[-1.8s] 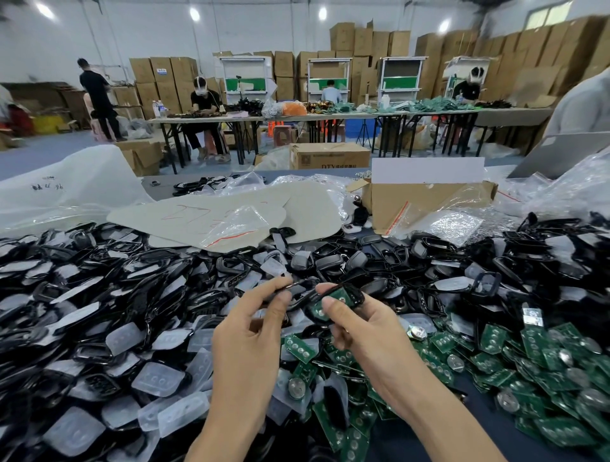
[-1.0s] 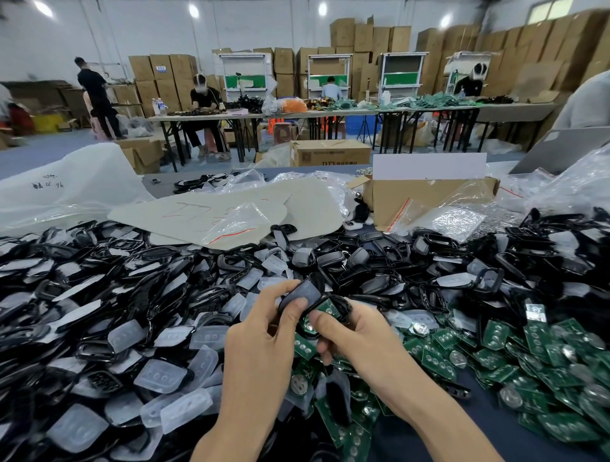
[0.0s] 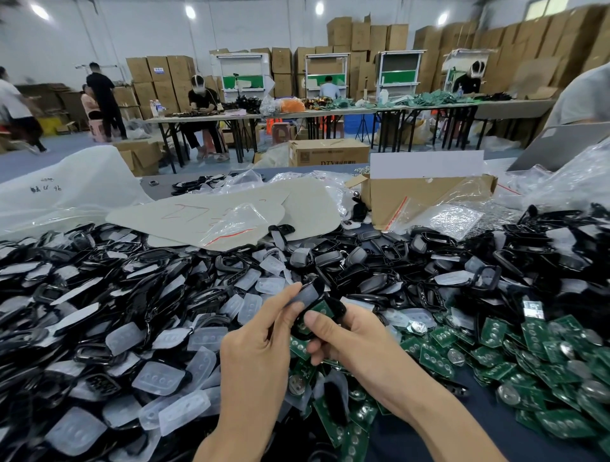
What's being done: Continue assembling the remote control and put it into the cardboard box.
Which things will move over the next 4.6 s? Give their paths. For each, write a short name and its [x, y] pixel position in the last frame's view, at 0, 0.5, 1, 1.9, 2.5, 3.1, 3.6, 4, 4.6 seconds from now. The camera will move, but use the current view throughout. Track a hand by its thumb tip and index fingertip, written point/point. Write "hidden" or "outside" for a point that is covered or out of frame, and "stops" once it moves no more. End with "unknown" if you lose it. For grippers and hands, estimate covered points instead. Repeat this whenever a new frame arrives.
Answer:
black remote shell with circuit board: [323, 309] [326, 299] [325, 310] [325, 303] [325, 303] [319, 302] [315, 303] [316, 301] [326, 291]
left hand: [296, 311]/[300, 282] [306, 314]/[315, 287] [293, 306]/[303, 283] [297, 311]/[305, 284] [334, 323]/[333, 283] [317, 317]/[316, 299] [316, 316]/[314, 299] [303, 309]/[313, 302] [288, 287]/[307, 304]
right hand: [302, 311]/[294, 312] [313, 303]/[300, 305] [308, 314]/[304, 323] [306, 306]/[295, 308] [328, 282]/[306, 288] [328, 282]/[302, 291] [326, 284]/[302, 291] [326, 285]/[303, 293] [331, 283]/[316, 271]

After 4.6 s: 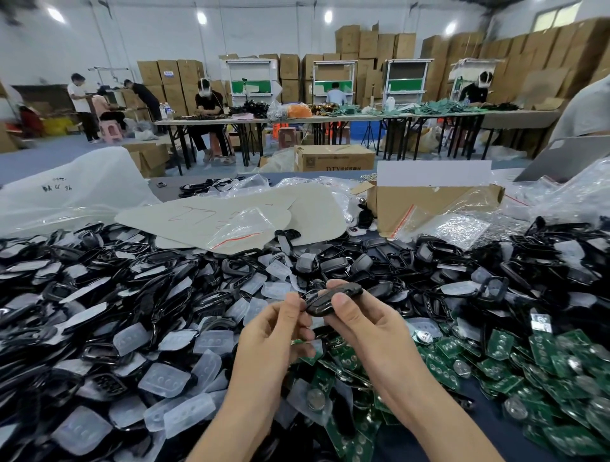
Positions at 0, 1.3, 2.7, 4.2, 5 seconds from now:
black remote shell with circuit board: [334, 298] [324, 302] [322, 302] [308, 308] [307, 302]
left hand: [296, 293]/[313, 310] [314, 307]/[317, 291] [304, 295]/[310, 291] [300, 314]/[303, 307] [300, 308]/[306, 302]
right hand: [339, 291]/[324, 278] [328, 303]/[322, 288] [332, 300]/[324, 294] [320, 301]/[302, 288] [325, 302]/[307, 285]

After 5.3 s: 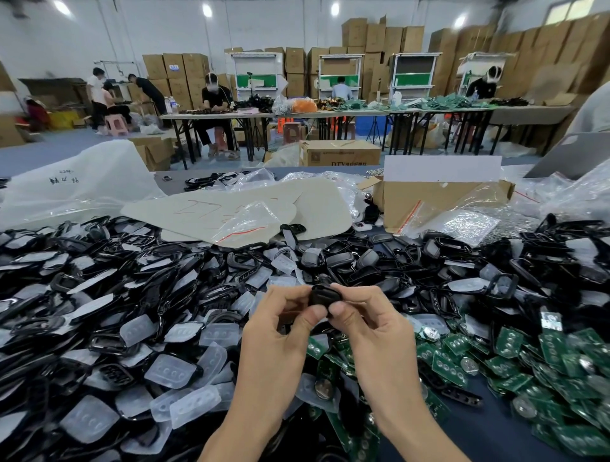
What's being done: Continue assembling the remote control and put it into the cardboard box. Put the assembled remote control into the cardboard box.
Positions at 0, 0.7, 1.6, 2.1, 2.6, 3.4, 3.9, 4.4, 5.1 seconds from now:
black remote shell with circuit board: [323, 296] [316, 296] [326, 305] [330, 305] [322, 296] outside hidden hidden hidden
left hand: [321, 304]/[320, 291] [310, 299]/[314, 284] [321, 316]/[335, 291] [315, 316]/[338, 293] [316, 292]/[318, 274] outside unknown
right hand: [329, 303]/[330, 293] [324, 305]/[320, 294] [340, 298]/[307, 289] [339, 302]/[308, 295] [332, 294]/[311, 281] outside unknown

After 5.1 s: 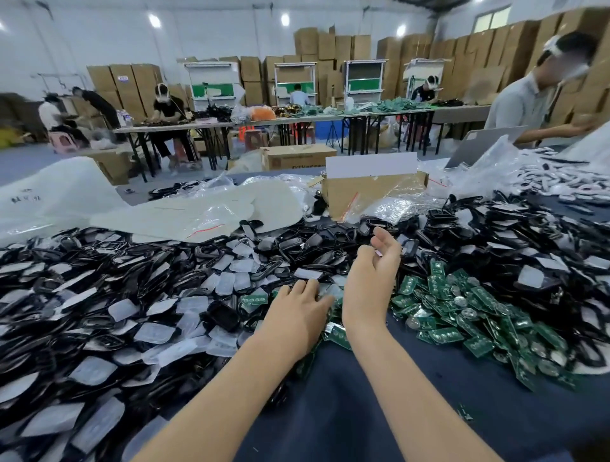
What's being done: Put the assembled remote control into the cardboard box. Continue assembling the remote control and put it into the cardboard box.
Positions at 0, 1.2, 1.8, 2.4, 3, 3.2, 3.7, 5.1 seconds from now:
left hand: [312, 313]/[323, 294] [252, 308]/[260, 296] [207, 296]/[212, 290] [135, 307]/[142, 298] outside outside outside [175, 238]/[172, 234]
right hand: [368, 246]/[373, 227] [245, 254]/[243, 253] [214, 262]/[211, 259] [151, 280]/[159, 268] [89, 280]/[91, 269] [75, 276]/[76, 264] [86, 258]/[80, 245] [185, 232]/[173, 231]

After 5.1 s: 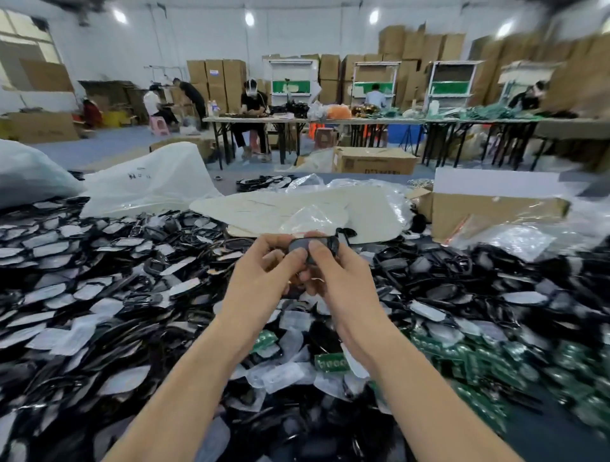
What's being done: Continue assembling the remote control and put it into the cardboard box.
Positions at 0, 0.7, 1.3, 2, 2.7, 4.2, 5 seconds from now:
black remote cover with translucent keypad: [311, 247] [451, 337] outside stops
green circuit board: hidden hidden hidden hidden [413, 286] [395, 299] [409, 308]
black remote back shell: hidden hidden hidden hidden hidden [431, 295] [415, 302]
left hand: [303, 250]/[298, 244] [445, 335]/[450, 336] [494, 417]/[480, 424] [487, 389]/[471, 377] [419, 288]/[427, 281] [389, 295]/[384, 287] [402, 304]/[397, 298]
right hand: [312, 244]/[301, 241] [474, 339]/[464, 331] [562, 340]/[545, 324] [500, 299]/[483, 287] [429, 264]/[415, 242] [444, 300]/[438, 277] [420, 317]/[414, 295]

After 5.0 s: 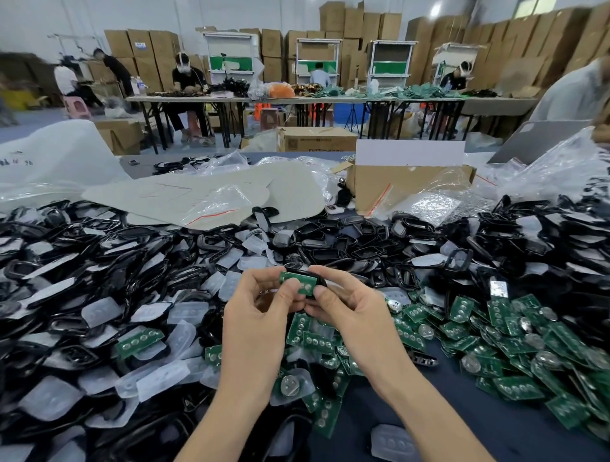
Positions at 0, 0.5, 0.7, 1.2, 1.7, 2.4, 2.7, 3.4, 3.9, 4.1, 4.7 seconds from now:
black remote cover with translucent keypad: [395, 443] [395, 443] [395, 443] [395, 443] [395, 443] [405, 444] [387, 388] [324, 297] stops
green circuit board: [299, 283] [298, 284] [299, 284] [304, 284] [318, 286] [403, 261] [399, 273] hidden hidden hidden hidden
black remote back shell: [309, 276] [307, 278] [306, 279] [308, 278] [321, 281] [401, 266] [399, 278] [348, 289] [353, 288] stops
left hand: [292, 280]/[287, 273] [295, 276]/[284, 273] [294, 279]/[283, 281] [296, 279]/[296, 266] [305, 282]/[306, 268] [411, 441]/[398, 405] [394, 392]/[375, 389] [334, 303]/[335, 294] [328, 314]/[343, 283] [327, 305]/[340, 283] [322, 292]/[325, 293]
right hand: [315, 290]/[307, 269] [314, 292]/[306, 272] [312, 294]/[305, 274] [315, 290]/[312, 274] [316, 289]/[316, 275] [393, 265]/[409, 258] [385, 276]/[392, 252] [333, 278]/[322, 286] [337, 277]/[326, 280] [339, 274]/[328, 275] [335, 273]/[325, 272]

